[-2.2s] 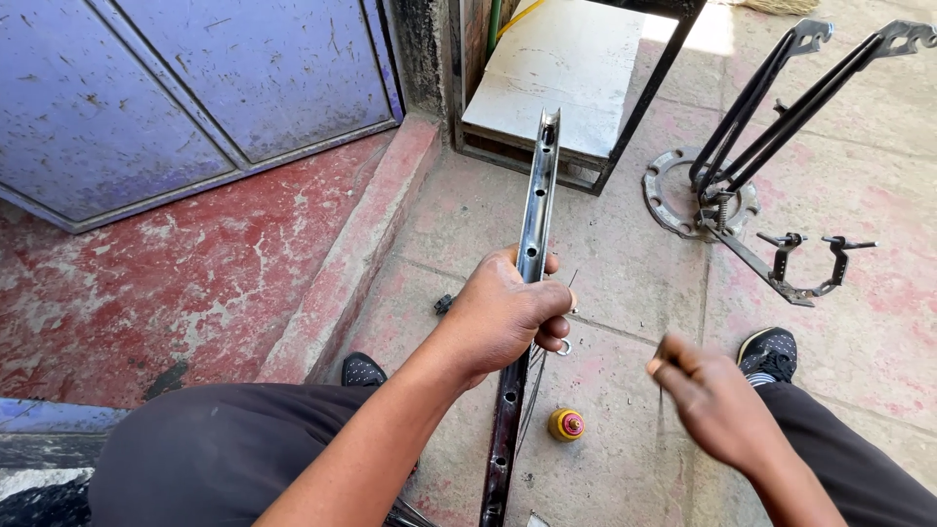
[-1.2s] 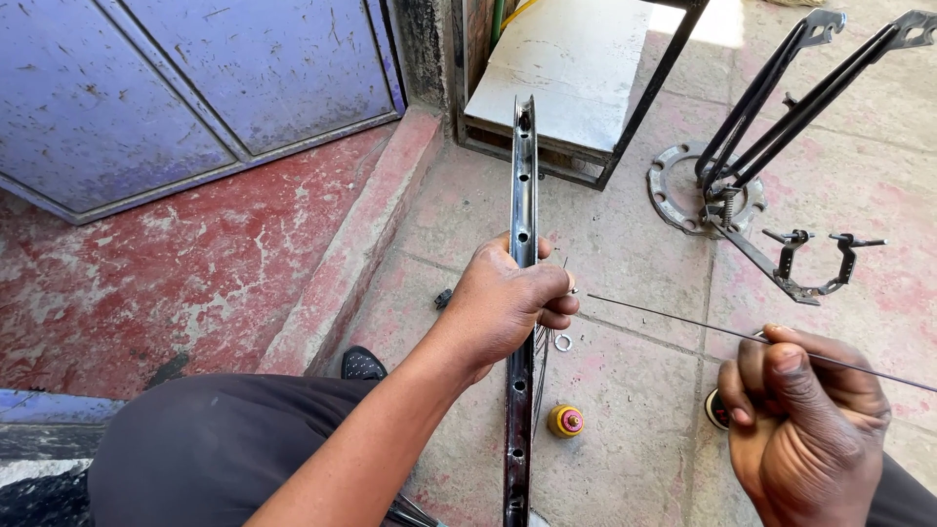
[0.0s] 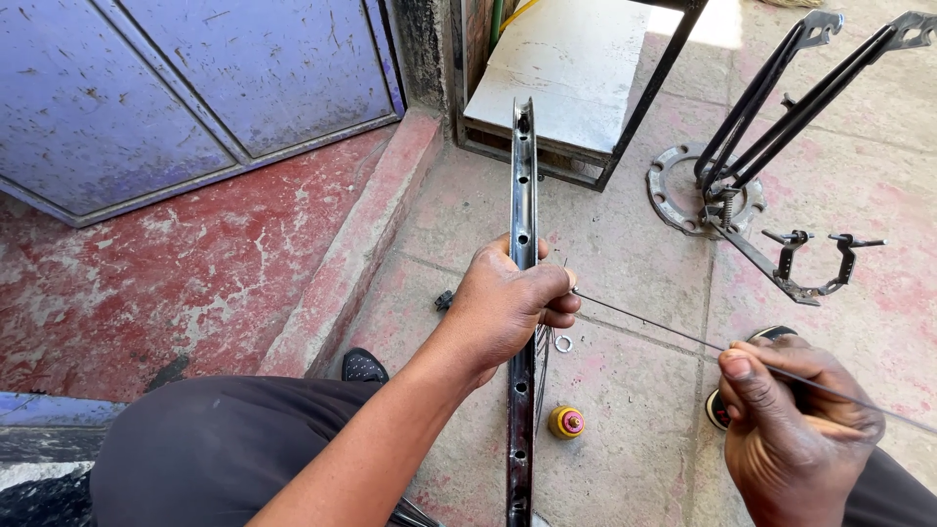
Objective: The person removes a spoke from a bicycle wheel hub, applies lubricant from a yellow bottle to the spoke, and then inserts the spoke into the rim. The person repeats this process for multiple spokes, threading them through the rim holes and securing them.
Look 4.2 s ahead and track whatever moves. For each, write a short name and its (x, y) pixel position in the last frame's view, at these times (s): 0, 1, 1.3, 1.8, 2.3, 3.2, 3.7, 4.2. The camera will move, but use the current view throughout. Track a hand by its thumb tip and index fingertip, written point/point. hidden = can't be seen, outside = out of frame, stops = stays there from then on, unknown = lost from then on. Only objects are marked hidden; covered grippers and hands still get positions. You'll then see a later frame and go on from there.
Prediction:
single black spoke: (756, 360) (748, 365) (749, 364) (752, 364) (752, 362) (759, 361) (760, 358) (754, 379)
small silver spoke nipple: (572, 290) (569, 276) (569, 276) (570, 275) (574, 273) (581, 275) (584, 272) (577, 265)
left hand: (567, 278)/(547, 258) (561, 265)/(532, 256) (562, 265)/(530, 257) (563, 264)/(529, 251) (566, 264)/(532, 253) (574, 265)/(543, 256) (577, 262)/(547, 254) (571, 259)/(549, 251)
right hand: (734, 362)/(745, 360) (729, 361)/(739, 369) (731, 359)/(739, 363) (730, 356)/(738, 364) (735, 353)/(744, 366) (773, 344)/(729, 363) (770, 343)/(721, 350) (722, 360)/(724, 345)

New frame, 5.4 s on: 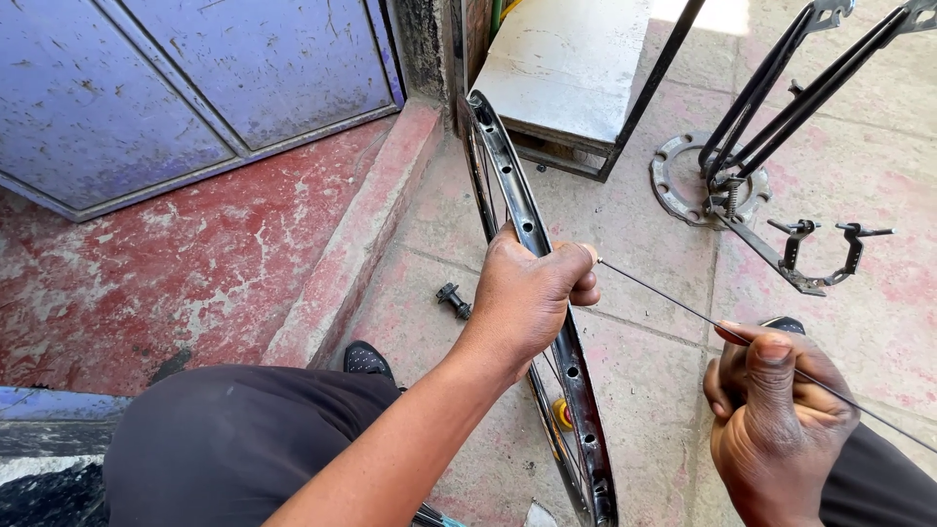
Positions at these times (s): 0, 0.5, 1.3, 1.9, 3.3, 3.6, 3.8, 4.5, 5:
black spoked bicycle wheel: (542, 315) (553, 314) (554, 317) (556, 315) (578, 319) (574, 318) (575, 319) (573, 317) (566, 312)
single black spoke: (767, 351) (780, 341) (781, 340) (784, 338) (824, 354) (796, 331) (791, 317) (768, 288) (761, 280)
small silver spoke nipple: (599, 261) (616, 271) (621, 266) (626, 273) (661, 334) (636, 336) (638, 332) hidden hidden
left hand: (590, 255)/(564, 249) (601, 272)/(581, 264) (607, 268)/(593, 260) (605, 282)/(575, 268) (672, 368)/(630, 362) (671, 372)/(632, 361) (676, 378)/(639, 362) (690, 358)/(648, 334) (672, 349)/(628, 318)
right hand: (771, 336)/(723, 336) (819, 314)/(751, 371) (786, 310)/(745, 354) (774, 315)/(743, 341) (889, 343)/(869, 337) (778, 312)/(787, 346) (747, 308)/(761, 322) (706, 278)/(696, 293) (701, 270)/(693, 282)

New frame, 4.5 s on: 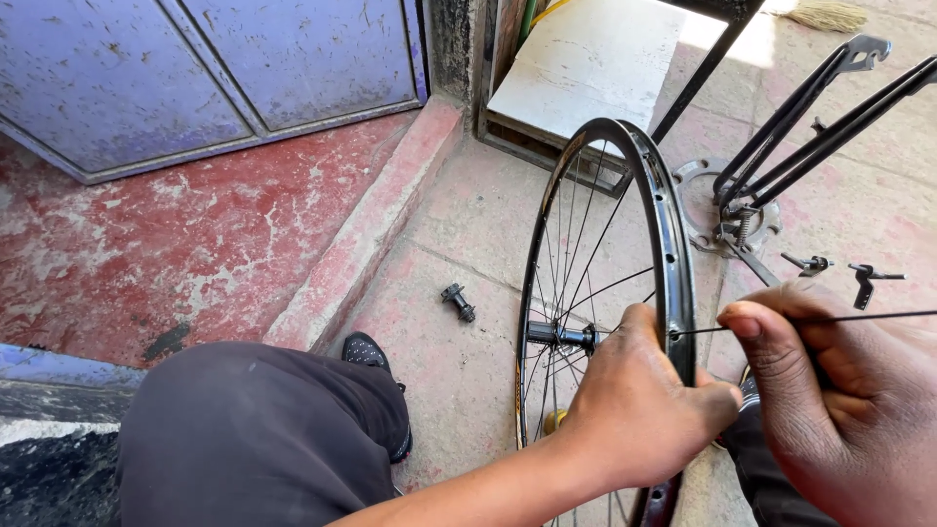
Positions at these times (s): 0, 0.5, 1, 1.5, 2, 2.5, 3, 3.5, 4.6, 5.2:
black spoked bicycle wheel: (600, 329) (595, 324) (570, 335) (590, 303) (607, 300) (643, 288) (645, 277) (621, 264) (601, 253) (601, 246)
single black spoke: (813, 321) (800, 312) (757, 214) (720, 169) (742, 158) (805, 126) (801, 130) (777, 125) (742, 106) (752, 113)
left hand: (721, 383)/(674, 354) (704, 372)/(656, 336) (621, 344)/(628, 316) (602, 298)/(594, 289) (627, 261)/(618, 252) (647, 220)/(623, 198) (682, 215)/(688, 217) (663, 206)/(669, 218) (658, 200)/(669, 212) (641, 211)/(648, 211)
right hand: (748, 305)/(734, 319) (739, 296)/(728, 307) (676, 238)/(679, 259) (650, 200)/(650, 228) (678, 173)/(673, 202) (747, 126)/(740, 163) (757, 120)/(746, 153) (734, 116)/(727, 150) (712, 98)/(704, 153) (716, 112)/(703, 157)

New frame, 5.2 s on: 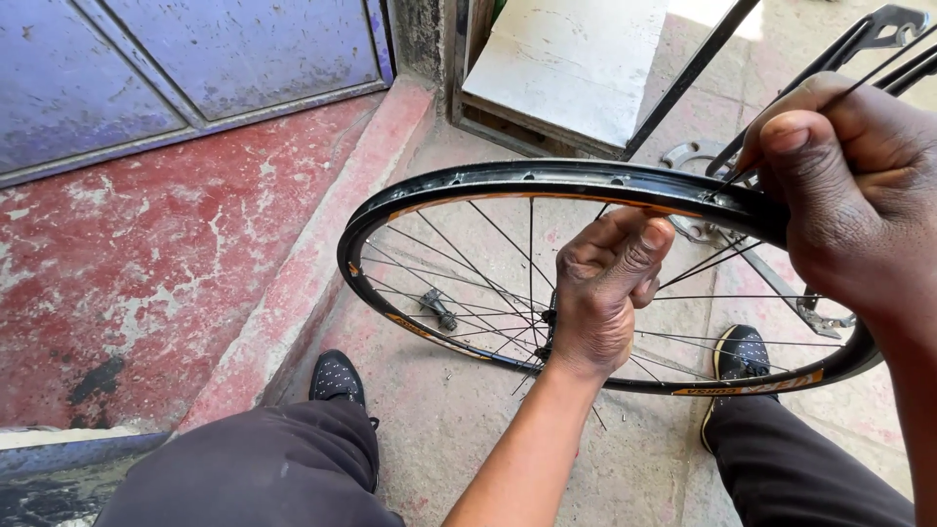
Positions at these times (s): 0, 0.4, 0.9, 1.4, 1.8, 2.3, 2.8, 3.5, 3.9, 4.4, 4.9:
black spoked bicycle wheel: (608, 278) (620, 284) (620, 285) (631, 294) (633, 288) (633, 278) stops
single black spoke: (827, 105) (825, 105) (876, 169) (897, 175) (889, 142) (882, 116) (873, 107) (871, 107) stops
left hand: (660, 232)/(665, 230) (676, 243)/(687, 236) (706, 260)/(711, 232) (716, 276)/(723, 246) (703, 263)/(723, 242) (712, 244)/(725, 227) (720, 238)/(737, 221) stops
right hand: (777, 104)/(746, 164) (767, 119)/(755, 181) (866, 164)/(796, 194) (829, 180)/(780, 223) (826, 144)/(786, 202) (827, 116)/(794, 179) (824, 100)/(791, 167) stops

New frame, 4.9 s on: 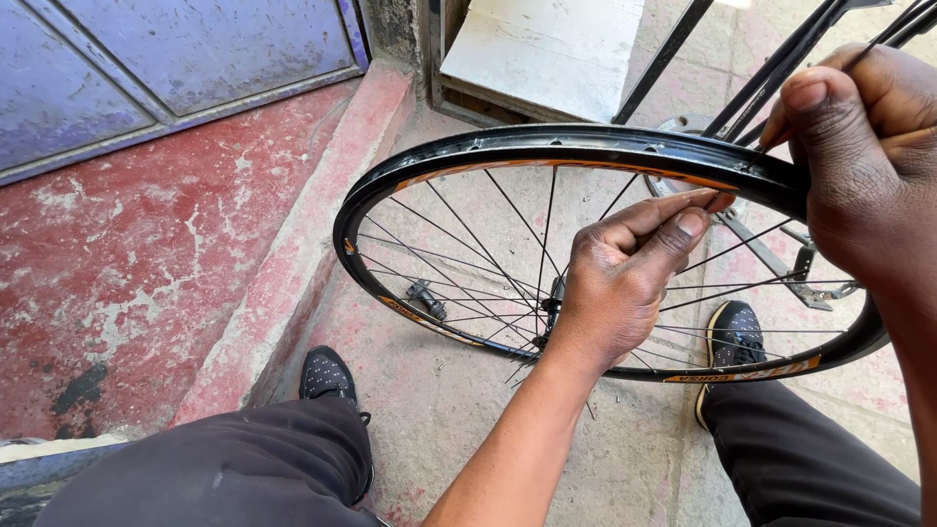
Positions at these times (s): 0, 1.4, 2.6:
single black spoke: (843, 70) (826, 71) (826, 83)
left hand: (702, 216)/(721, 194) (698, 214)/(697, 201) (706, 216)/(689, 223)
right hand: (802, 65)/(772, 139) (791, 58)/(766, 131) (777, 91)/(751, 138)

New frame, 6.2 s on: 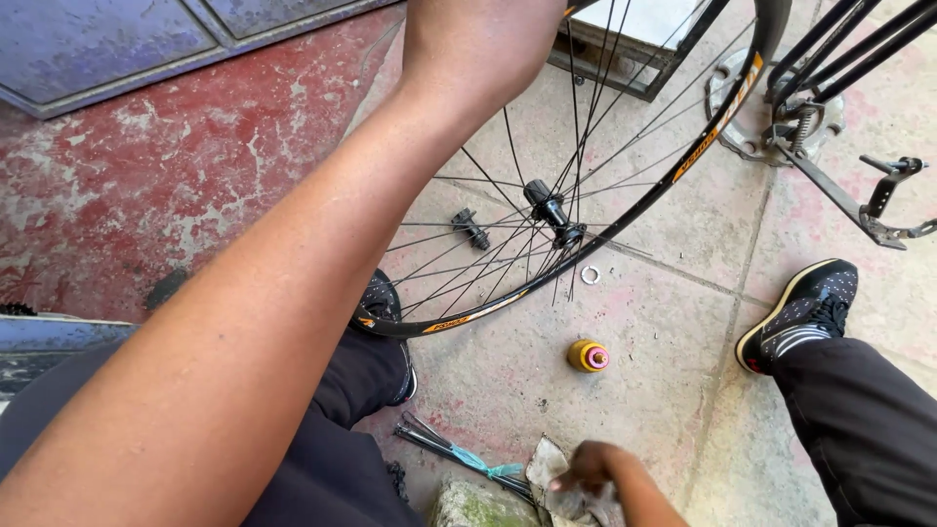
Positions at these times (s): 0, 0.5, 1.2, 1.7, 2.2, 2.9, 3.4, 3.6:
black spoked bicycle wheel: (564, 154) (535, 162) (544, 149) (536, 145) (527, 148) (515, 146) (501, 203) (526, 247)
single black spoke: hidden hidden hidden hidden outside outside outside (444, 29)
yellow lubricant bottle: (587, 356) (587, 356) (587, 356) (605, 340) (693, 308) (684, 310) stops
silver ring washer: (590, 274) (590, 274) (590, 274) (590, 274) (590, 274) (626, 247) (665, 218) (686, 202)
dirty grey rag: (559, 486) (545, 483) (578, 453) stops
left hand: (421, 113)/(422, 117) (342, 182)/(346, 186) (348, 159)/(361, 160) outside outside outside (428, 23)/(416, 35) (471, 61)/(455, 88)
right hand: (548, 488)/(578, 489) (550, 516)/(564, 506) (585, 417)/(599, 410) (594, 344)/(620, 329) (679, 308)/(727, 301) (592, 314)/(583, 311) (608, 278)/(609, 287) (692, 212)/(690, 215)

